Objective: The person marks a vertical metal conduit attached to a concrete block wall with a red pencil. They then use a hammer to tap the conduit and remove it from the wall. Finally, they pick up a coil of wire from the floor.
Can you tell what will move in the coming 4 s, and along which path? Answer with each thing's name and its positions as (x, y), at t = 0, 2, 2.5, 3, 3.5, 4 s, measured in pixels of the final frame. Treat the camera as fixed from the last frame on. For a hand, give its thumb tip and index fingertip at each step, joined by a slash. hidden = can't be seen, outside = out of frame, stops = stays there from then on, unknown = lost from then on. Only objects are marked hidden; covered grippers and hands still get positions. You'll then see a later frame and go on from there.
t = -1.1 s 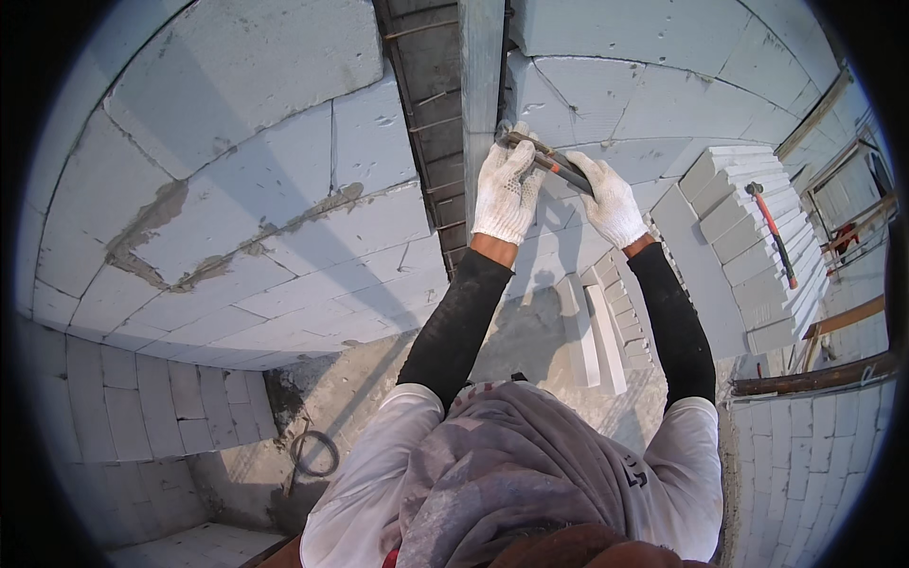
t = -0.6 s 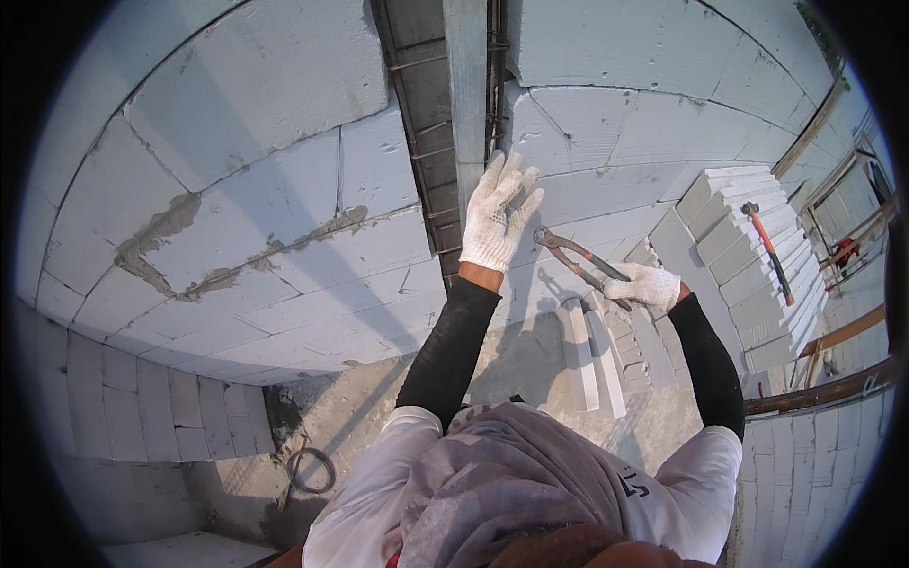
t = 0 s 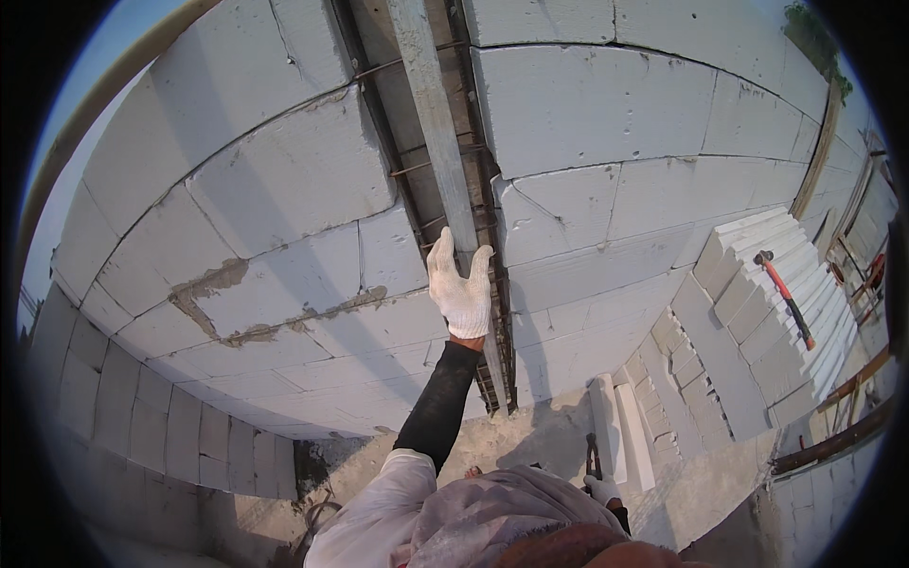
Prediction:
pincers with orange and black handles: (592, 457) (540, 260) (571, 419) (585, 481) (549, 507) (532, 453)
left hand: (487, 250)/(447, 231) (462, 263)/(467, 255) (475, 278)/(452, 263) (457, 343)/(456, 331) (462, 518)/(461, 518) (471, 524)/(466, 530)
right hand: (586, 478)/(587, 476) (558, 292)/(562, 273) (576, 437)/(575, 429) (585, 498)/(586, 494) (559, 525)/(563, 510) (540, 469)/(544, 454)

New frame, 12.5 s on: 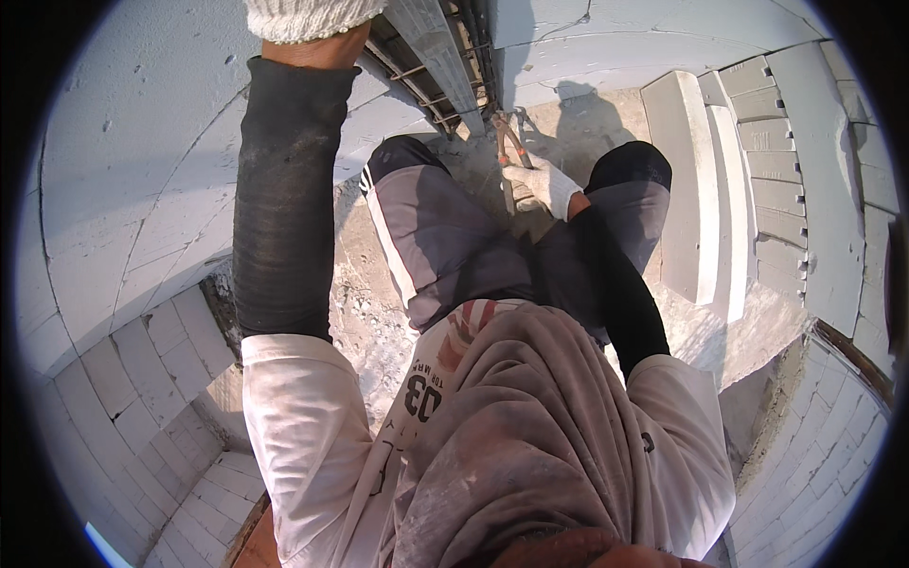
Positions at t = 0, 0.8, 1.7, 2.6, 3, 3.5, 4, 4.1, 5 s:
long galvanized metal channel: hidden hidden outside (172, 116) (174, 382) outside (140, 565) (143, 567) (244, 496)
pincers with orange and black handles: (511, 151) (530, 129) (565, 178) (576, 190) (575, 221) (568, 308) (531, 486) (516, 532) (516, 532)
right hand: (499, 167)/(494, 159) (510, 154)/(502, 119) (516, 176)/(521, 154) (517, 178)/(520, 168) (507, 174)/(523, 150) (430, 109)/(435, 88) (490, 153)/(496, 149) (481, 154)/(487, 143) (535, 134)/(538, 122)

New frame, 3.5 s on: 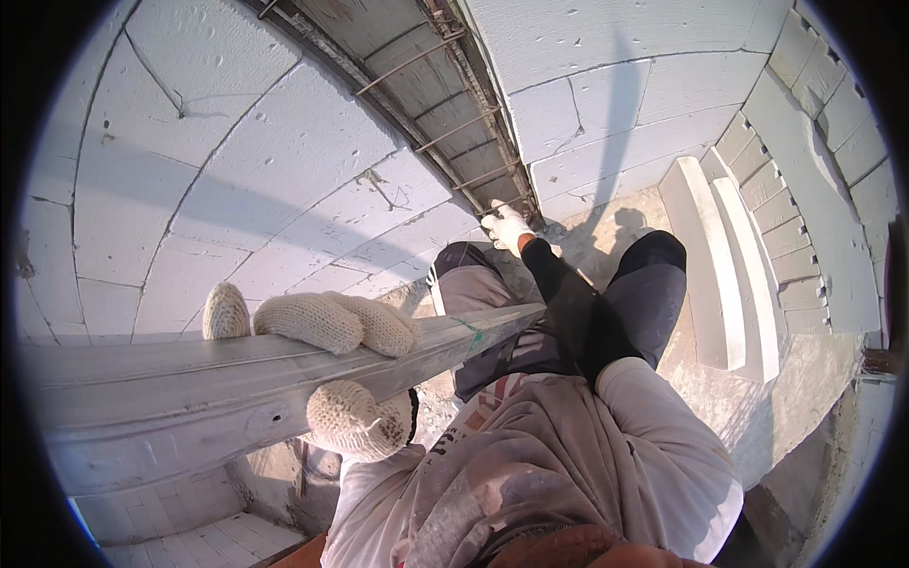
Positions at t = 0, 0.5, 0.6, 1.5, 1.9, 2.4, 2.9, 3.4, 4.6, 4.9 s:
long galvanized metal channel: (241, 390) (194, 349) (200, 344) (341, 323) (373, 318) (401, 328) (414, 302) (111, 320) hidden hidden
pincers with orange and black handles: (563, 291) (520, 337) (506, 352) (506, 352) (578, 274) (577, 275) (601, 244) (615, 242) hidden hidden
left hand: (343, 402)/(224, 281) (352, 360)/(237, 263) (350, 358)/(238, 260) (255, 370)/(198, 256) (227, 358)/(218, 249) (190, 346)/(293, 346) (216, 333)/(228, 233) (359, 278)/(300, 194) unknown
right hand: (499, 216)/(504, 199) (548, 259)/(554, 256) (540, 259)/(547, 250) (586, 241)/(589, 231) (578, 295)/(592, 280) (581, 290)/(592, 278) (582, 264)/(606, 246) (566, 350)/(592, 316) outside outside

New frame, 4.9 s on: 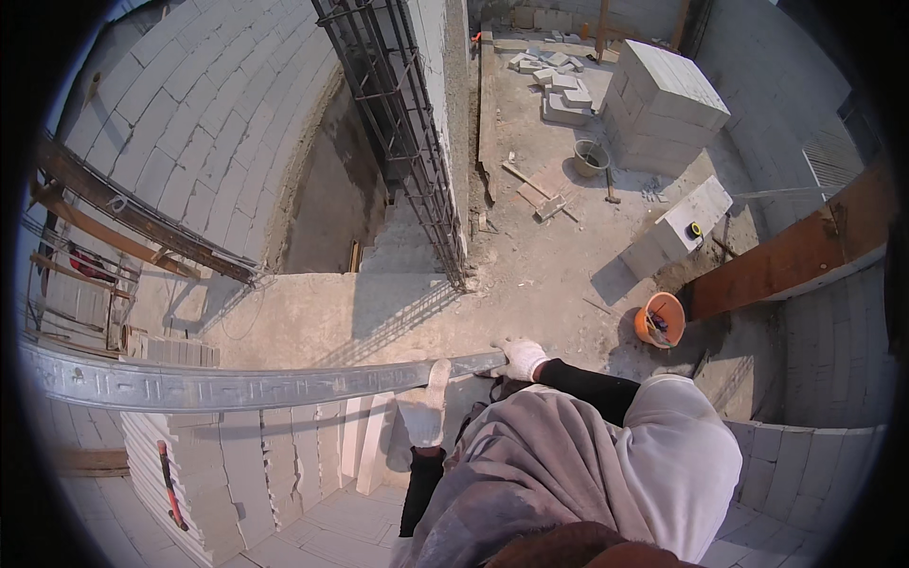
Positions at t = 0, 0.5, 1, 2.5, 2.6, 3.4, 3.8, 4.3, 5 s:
long galvanized metal channel: (284, 386) (448, 157) (607, 177) (595, 170) (600, 166) (717, 160) (721, 163) (723, 175) (734, 171)
left hand: (436, 371)/(426, 374) (573, 376)/(548, 374) (646, 303)/(611, 307) (582, 246)/(580, 250) (588, 240)/(586, 244) (475, 267)/(469, 265) (512, 253)/(503, 259) (502, 289)/(486, 295) (543, 225)/(528, 225)
right hand: (494, 377)/(491, 348) (553, 400)/(562, 388) (582, 398)/(596, 394) (632, 391)/(646, 406) (632, 385)/(646, 401) (679, 282)/(688, 291) (703, 263)/(711, 266) (712, 250)/(723, 254) (729, 238)/(738, 246)

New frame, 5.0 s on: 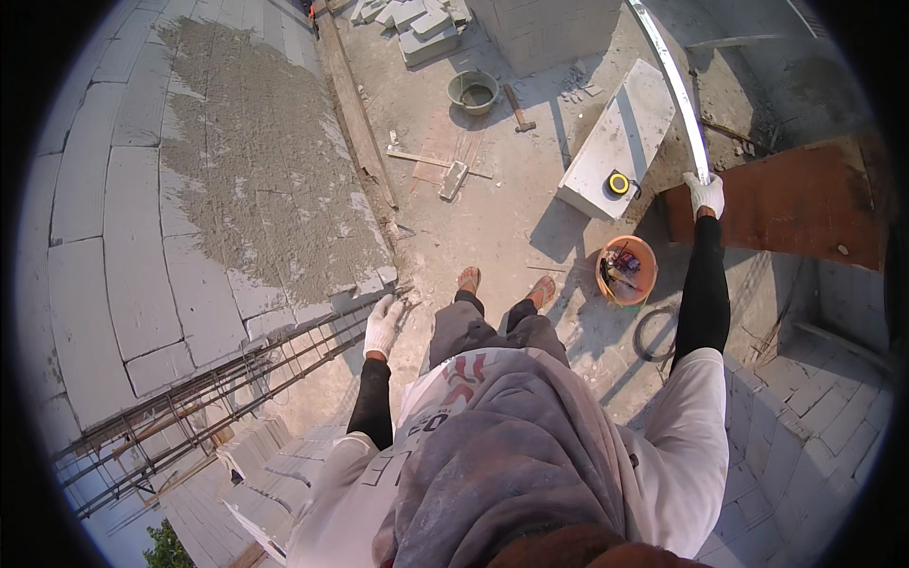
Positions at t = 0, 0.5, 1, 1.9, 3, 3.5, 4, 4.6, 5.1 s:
long galvanized metal channel: (668, 68) (656, 52) stops
left hand: (396, 308)/(390, 300) (415, 340)/(411, 338) (459, 188)/(458, 182) (549, 332)/(549, 322) (564, 362)/(563, 352) (532, 394)/(535, 389) (532, 384)/(538, 376) (522, 378)/(523, 368) (496, 394)/(500, 380)
right hand: (686, 175)/(706, 177) (600, 346)/(625, 350) (522, 420)/(519, 421) (467, 439)/(463, 432) (420, 434)/(418, 424) outside outside outside (440, 507)/(443, 503)

